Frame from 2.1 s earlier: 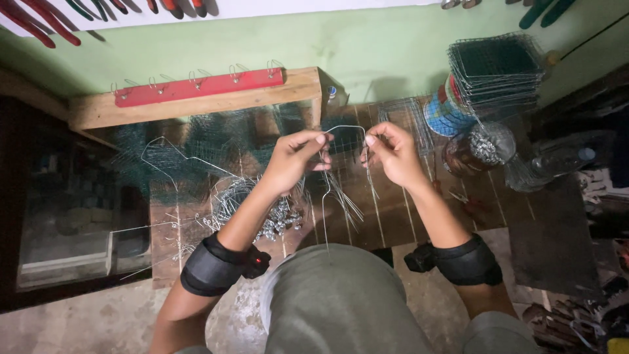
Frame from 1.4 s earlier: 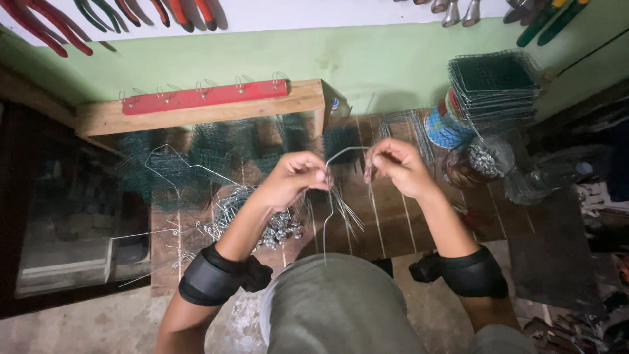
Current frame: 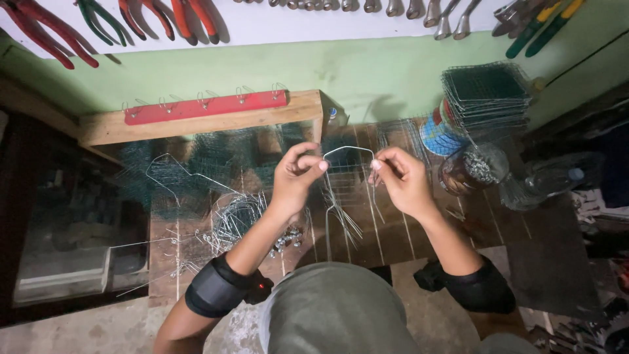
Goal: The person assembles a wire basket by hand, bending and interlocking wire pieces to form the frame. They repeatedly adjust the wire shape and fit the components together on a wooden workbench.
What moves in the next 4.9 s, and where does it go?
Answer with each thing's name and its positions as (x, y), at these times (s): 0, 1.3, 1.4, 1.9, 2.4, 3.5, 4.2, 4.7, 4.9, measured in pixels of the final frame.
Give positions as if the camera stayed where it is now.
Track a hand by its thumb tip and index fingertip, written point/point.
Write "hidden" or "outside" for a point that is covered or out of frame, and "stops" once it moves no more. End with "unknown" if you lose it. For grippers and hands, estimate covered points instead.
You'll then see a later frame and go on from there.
bent wire frame with mesh panel: (350, 175) (353, 174) (354, 174) (352, 177) (353, 185) (354, 176) (356, 171) (365, 168) (375, 164)
left hand: (324, 165)/(318, 147) (326, 164)/(324, 167) (326, 164)/(324, 165) (322, 170)/(330, 174) (333, 167)/(341, 170) (344, 161)/(345, 167) (344, 158)/(345, 166) (357, 158)/(359, 164) (367, 153)/(370, 161)
right hand: (376, 164)/(375, 164) (382, 161)/(381, 160) (382, 162)/(381, 161) (383, 164)/(380, 166) (376, 176)/(375, 176) (368, 174)/(365, 165) (373, 168)/(365, 161) (376, 168)/(369, 162) (391, 165)/(381, 155)

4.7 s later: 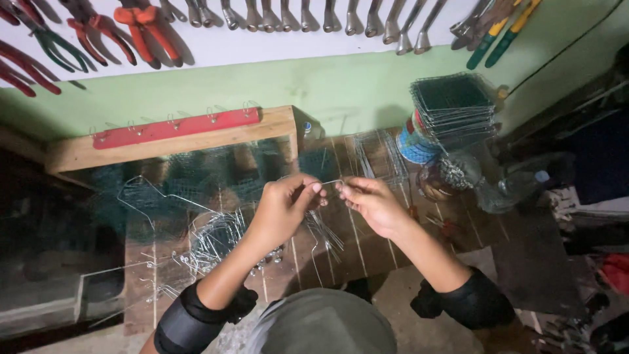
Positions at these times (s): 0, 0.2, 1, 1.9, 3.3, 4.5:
bent wire frame with mesh panel: (330, 193) (341, 189) (380, 175) (364, 182) (334, 182) (322, 170)
left hand: (318, 186)/(322, 191) (328, 180)/(333, 187) (366, 178)/(367, 172) (345, 181)/(346, 170) (317, 177)/(320, 171) (305, 173)/(300, 162)
right hand: (344, 191)/(337, 185) (358, 188)/(348, 178) (403, 162)/(398, 164) (397, 179)/(387, 179) (360, 196)/(357, 185) (341, 168)/(340, 161)

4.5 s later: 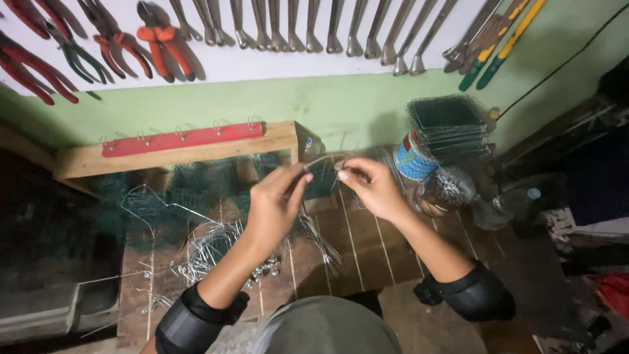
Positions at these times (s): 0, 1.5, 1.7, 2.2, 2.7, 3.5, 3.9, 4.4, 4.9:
bent wire frame with mesh panel: (323, 177) (320, 175) (328, 180) (352, 187) (359, 186) (367, 175) (360, 163) (358, 174) (368, 182)
left hand: (307, 178)/(303, 167) (301, 173)/(302, 162) (307, 180)/(311, 166) (320, 197)/(324, 187) (330, 192)/(332, 185) (333, 175)/(318, 141) (335, 169)/(322, 147) (337, 181)/(325, 159) (360, 202)/(360, 166)
right hand: (342, 176)/(341, 169) (345, 175)/(339, 161) (350, 187)/(345, 184) (376, 190)/(371, 188) (384, 185)/(377, 182) (390, 170)/(386, 167) (381, 159)/(378, 155) (376, 169)/(372, 168) (381, 181)/(374, 177)

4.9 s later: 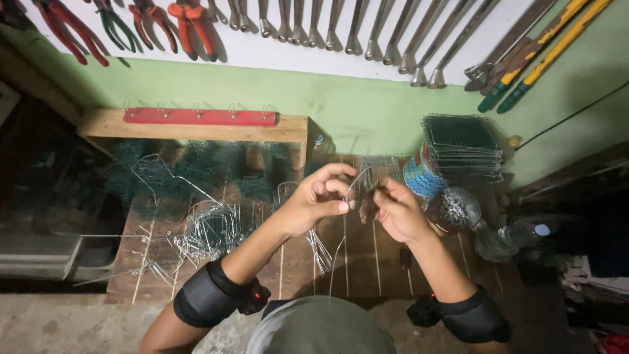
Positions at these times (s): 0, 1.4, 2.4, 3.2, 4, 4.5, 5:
bent wire frame with mesh panel: (361, 192) (368, 178) (367, 161) (359, 164) (361, 171) (361, 166) (355, 165)
left hand: (347, 209)/(353, 174) (344, 166)/(344, 162) (335, 165)/(336, 154) (338, 166)/(337, 162) (340, 170)/(341, 170) (343, 168)/(338, 161) (339, 165)/(336, 160)
right hand: (376, 193)/(369, 188) (392, 175)/(389, 171) (390, 167)/(386, 165) (381, 171)/(379, 172) (382, 183)/(387, 184) (377, 168)/(377, 163) (376, 167)/(375, 163)

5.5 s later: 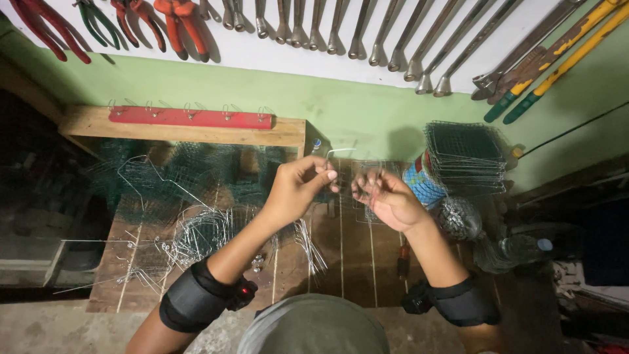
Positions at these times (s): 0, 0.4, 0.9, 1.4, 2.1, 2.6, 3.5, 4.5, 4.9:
bent wire frame with mesh panel: (348, 175) (350, 177) (352, 177) (348, 175) (352, 189) (317, 204) (281, 202) (259, 209) (268, 213)
left hand: (333, 174)/(332, 175) (334, 180)/(330, 174) (342, 188)/(337, 180) (333, 178)/(329, 179) (322, 197)/(328, 193) (292, 220)/(299, 199) (255, 202)/(249, 189) (227, 230)/(238, 178) (233, 215)/(232, 211)
right hand: (371, 191)/(374, 186) (366, 174)/(363, 167) (365, 169)/(361, 167) (373, 175)/(366, 172) (369, 193)/(363, 192) (334, 208)/(330, 207) (299, 205)/(296, 205) (283, 214)/(280, 213) (291, 220)/(290, 218)

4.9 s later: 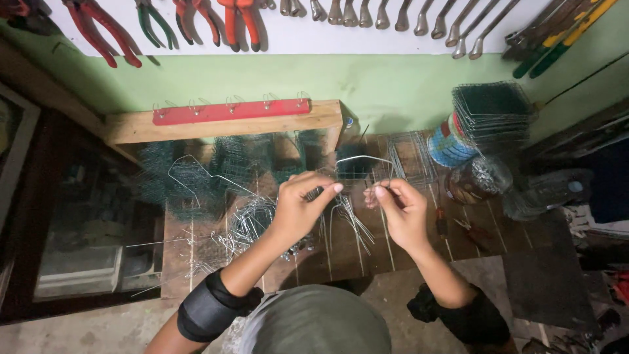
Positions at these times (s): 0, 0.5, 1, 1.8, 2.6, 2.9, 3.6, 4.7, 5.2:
bent wire frame with mesh panel: (362, 185) (356, 180) (361, 164) (364, 154) (388, 143) (386, 136) (377, 137) (399, 140) (371, 129)
left hand: (338, 188)/(334, 186) (328, 186)/(330, 185) (324, 196)/(332, 187) (336, 180)/(336, 180) (364, 179)/(361, 189) (362, 174)/(359, 185) (356, 174)/(355, 178) (369, 167)/(372, 174) (352, 161)/(353, 161)
right hand: (379, 190)/(376, 188) (374, 189)/(370, 186) (375, 174)/(372, 165) (378, 183)/(379, 164) (408, 175)/(403, 164) (406, 169)/(401, 162) (396, 165)/(392, 160) (423, 178)/(418, 178) (392, 151)/(390, 144)

